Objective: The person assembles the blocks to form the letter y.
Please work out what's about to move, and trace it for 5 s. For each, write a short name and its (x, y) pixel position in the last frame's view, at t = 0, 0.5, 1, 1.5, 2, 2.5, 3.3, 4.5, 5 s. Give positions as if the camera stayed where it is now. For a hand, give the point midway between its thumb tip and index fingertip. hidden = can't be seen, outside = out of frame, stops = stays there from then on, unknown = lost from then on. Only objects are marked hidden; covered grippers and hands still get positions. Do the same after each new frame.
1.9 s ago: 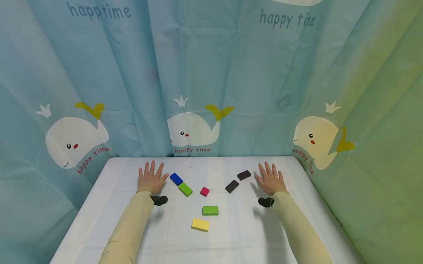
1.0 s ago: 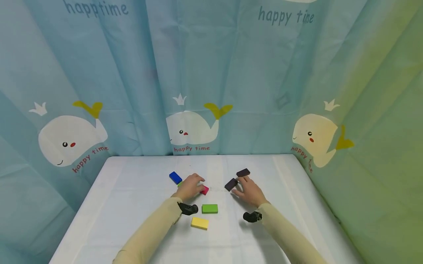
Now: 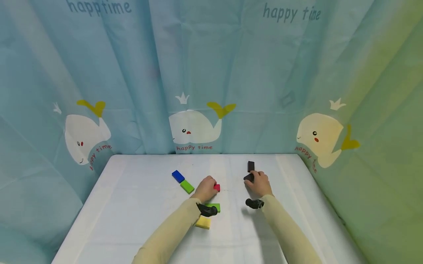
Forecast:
small red square block: (217, 188) (221, 188) (226, 190) stops
dark brown rectangular block: (249, 177) (245, 180) (242, 181) (239, 182) (237, 181) (235, 181) stops
left hand: (224, 189) (231, 189) (235, 191) stops
right hand: (256, 177) (252, 180) (248, 181) (245, 182) (243, 180) (241, 180) (237, 182) (239, 179) (258, 167)

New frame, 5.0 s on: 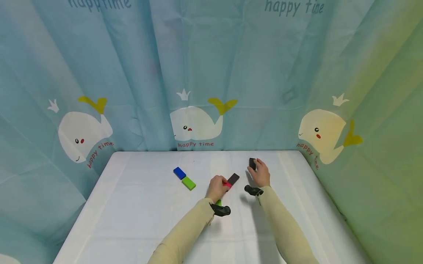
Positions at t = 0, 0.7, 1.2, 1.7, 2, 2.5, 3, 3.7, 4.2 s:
dark brown rectangular block: (252, 164) (251, 166) (250, 169) (249, 169) (247, 169) (243, 171) stops
right hand: (259, 164) (258, 167) (257, 169) (255, 169) (253, 169) (249, 169) stops

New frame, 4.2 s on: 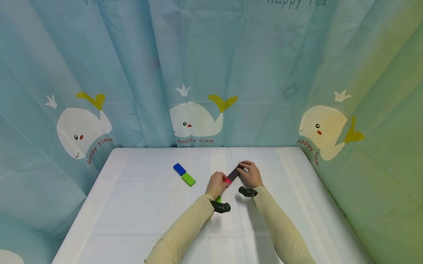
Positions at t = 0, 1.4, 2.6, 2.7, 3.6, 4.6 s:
green rectangular block: (188, 179) (188, 179) hidden hidden (187, 175) (203, 170)
left hand: (236, 182) (236, 182) (205, 179) (200, 180) (196, 176) (213, 170)
right hand: (247, 167) (246, 166) (237, 177) stops

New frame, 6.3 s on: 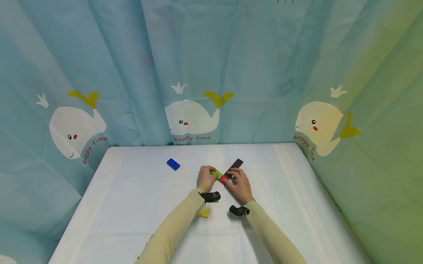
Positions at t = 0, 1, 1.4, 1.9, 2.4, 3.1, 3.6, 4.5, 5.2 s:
blue rectangular block: (173, 164) (173, 164) (173, 164) (173, 164) (175, 164) (184, 165) (196, 159) (201, 161) (206, 165)
left hand: (225, 173) (225, 173) (204, 164) (176, 163) (184, 163) (194, 164) (205, 160) (210, 161) (214, 164)

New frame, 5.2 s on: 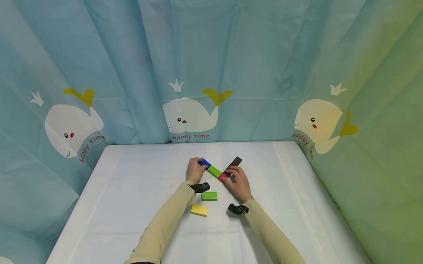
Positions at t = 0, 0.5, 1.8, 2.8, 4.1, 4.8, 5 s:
green rectangular block: (210, 196) (210, 196) (210, 196) (210, 198) (211, 196) (213, 187) (214, 186)
left hand: (213, 163) (213, 163) (212, 162) (219, 200) (221, 196) (221, 188) (222, 187)

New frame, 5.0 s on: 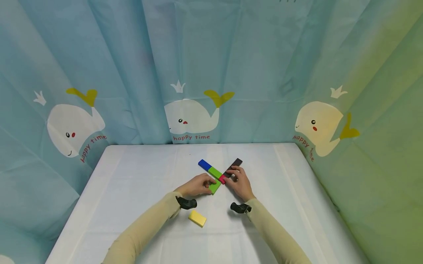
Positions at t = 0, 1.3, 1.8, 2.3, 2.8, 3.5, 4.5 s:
yellow rectangular block: (198, 219) (198, 219) (198, 219) (198, 219) (198, 219) (196, 219) (209, 225)
left hand: (222, 188) (224, 188) (224, 188) (223, 187) (200, 211) (199, 219) (219, 224)

